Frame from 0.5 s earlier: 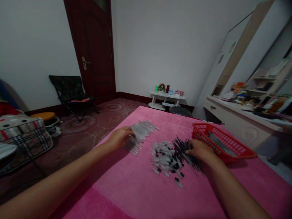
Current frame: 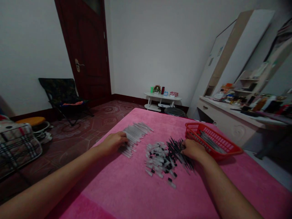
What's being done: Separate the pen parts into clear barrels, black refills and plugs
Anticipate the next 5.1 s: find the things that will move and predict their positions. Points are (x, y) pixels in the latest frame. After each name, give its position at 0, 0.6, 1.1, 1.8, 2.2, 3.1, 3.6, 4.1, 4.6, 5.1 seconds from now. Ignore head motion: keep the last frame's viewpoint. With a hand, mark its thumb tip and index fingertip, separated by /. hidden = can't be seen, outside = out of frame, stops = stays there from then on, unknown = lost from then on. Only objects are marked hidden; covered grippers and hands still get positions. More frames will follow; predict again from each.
clear pen barrel: (124, 142) (156, 132) (157, 137) (158, 138) (159, 138) (138, 127) hidden hidden hidden hidden
clear pen barrel: hidden hidden hidden hidden hidden hidden hidden (210, 139) (163, 126) (155, 127)
left hand: (124, 145)/(128, 145) (159, 130)/(158, 128) (156, 133)/(154, 135) (157, 134)/(155, 136) (157, 135)/(155, 136) (141, 123)/(135, 117) (134, 130)/(133, 130) (144, 130)/(144, 130) (162, 128)/(163, 123) (159, 125)/(158, 128)
right hand: (185, 152)/(185, 152) (186, 152)/(184, 152) (185, 154)/(184, 152) (180, 149)/(182, 149) (180, 149)/(183, 149) (182, 141)/(183, 142) (204, 140)/(207, 139) (205, 142)/(210, 142) (172, 131)/(169, 131) (161, 137)/(163, 149)

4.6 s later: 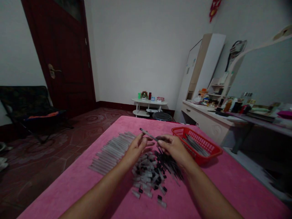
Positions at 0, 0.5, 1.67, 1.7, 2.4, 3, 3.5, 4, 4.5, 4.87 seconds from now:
clear pen barrel: (149, 135) (139, 138) (144, 139) (145, 140) (145, 147) (144, 147) (145, 148) (144, 148) (145, 151) (145, 151)
left hand: (148, 138)/(149, 132) (144, 136)/(144, 139) (145, 144)/(148, 143) (145, 145)/(149, 144) (142, 150)/(147, 147) (141, 151)/(146, 148) (143, 151)/(146, 149) (142, 152)/(145, 152) stops
right hand: (158, 141)/(155, 140) (146, 149)/(149, 162) (156, 138)/(156, 145) (156, 137)/(156, 145) (155, 146)/(156, 151) (155, 149)/(154, 149) (156, 147)/(156, 153) (155, 151)/(155, 151) (158, 155)/(156, 153) (156, 150)/(158, 159)

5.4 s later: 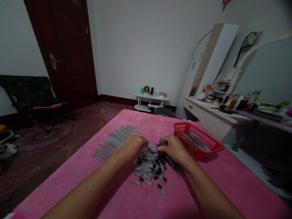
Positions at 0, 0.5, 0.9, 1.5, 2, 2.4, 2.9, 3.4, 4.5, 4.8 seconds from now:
clear pen barrel: (146, 144) (144, 141) (144, 143) (131, 133) (119, 131) (120, 133) (120, 124) (122, 133) hidden hidden
black pen refill: hidden hidden (159, 150) (175, 154) hidden hidden hidden hidden hidden hidden
left hand: (143, 146)/(147, 146) (141, 144)/(144, 143) (138, 144)/(141, 145) (131, 133)/(133, 135) (119, 133)/(124, 132) (117, 137)/(126, 135) (125, 127)/(115, 116) (124, 131)/(124, 129) (133, 136)/(133, 137) (133, 137)/(134, 138)
right hand: (159, 148)/(160, 149) (152, 158)/(155, 156) (161, 151)/(161, 155) (183, 154)/(186, 157) (173, 147)/(180, 150) (170, 147)/(175, 151) (168, 146)/(172, 150) (165, 147)/(170, 151) (190, 135)/(192, 134) unknown

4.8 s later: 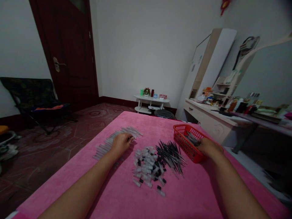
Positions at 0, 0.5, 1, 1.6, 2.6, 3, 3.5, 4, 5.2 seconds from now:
clear pen barrel: hidden (176, 126) (144, 141) (142, 145) (141, 136) stops
left hand: (133, 138)/(134, 140) (137, 135)/(138, 130) (149, 146)/(153, 143) (141, 149)/(145, 150) (137, 127)/(136, 129) (143, 131)/(142, 132) (143, 130)/(141, 132) stops

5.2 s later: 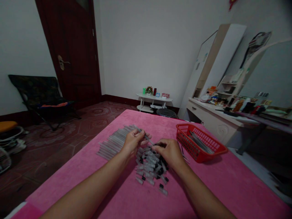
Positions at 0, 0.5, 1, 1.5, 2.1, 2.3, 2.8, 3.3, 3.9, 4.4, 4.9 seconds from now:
clear pen barrel: (144, 136) (141, 132) (141, 133) (141, 132) (140, 132) (142, 134) (133, 128) (131, 127) (134, 129) (135, 130) (135, 131)
black pen refill: hidden hidden hidden hidden hidden (155, 143) (152, 147) (159, 149) (171, 153) hidden hidden
left hand: (146, 130)/(145, 133) (139, 127)/(139, 129) (140, 127)/(140, 129) (140, 127)/(140, 129) (141, 127)/(141, 130) (142, 128)/(141, 130) (131, 121)/(132, 124) (129, 121)/(130, 123) (133, 124)/(135, 127) (136, 125)/(137, 128) (136, 126)/(137, 129)
right hand: (153, 148)/(154, 149) (157, 143)/(157, 147) (154, 141)/(154, 147) (152, 142)/(154, 149) (154, 139)/(153, 148) (155, 138)/(154, 147) (161, 158)/(162, 161) (167, 157)/(170, 161) (172, 151)/(176, 152) (166, 145)/(171, 150) (166, 146)/(171, 151)

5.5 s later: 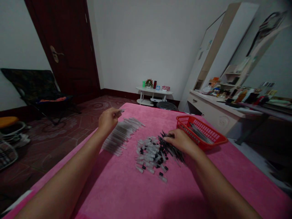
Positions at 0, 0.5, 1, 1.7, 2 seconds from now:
clear pen barrel: (116, 112) (124, 129) hidden hidden hidden
left hand: (121, 114)/(124, 111) (120, 130)/(127, 129) (125, 127)/(129, 127) (122, 131)/(125, 130) (122, 131)/(125, 130)
right hand: (164, 138)/(169, 143) (162, 140)/(165, 145) (163, 141)/(161, 140) (175, 146)/(176, 145) (176, 145)/(177, 144)

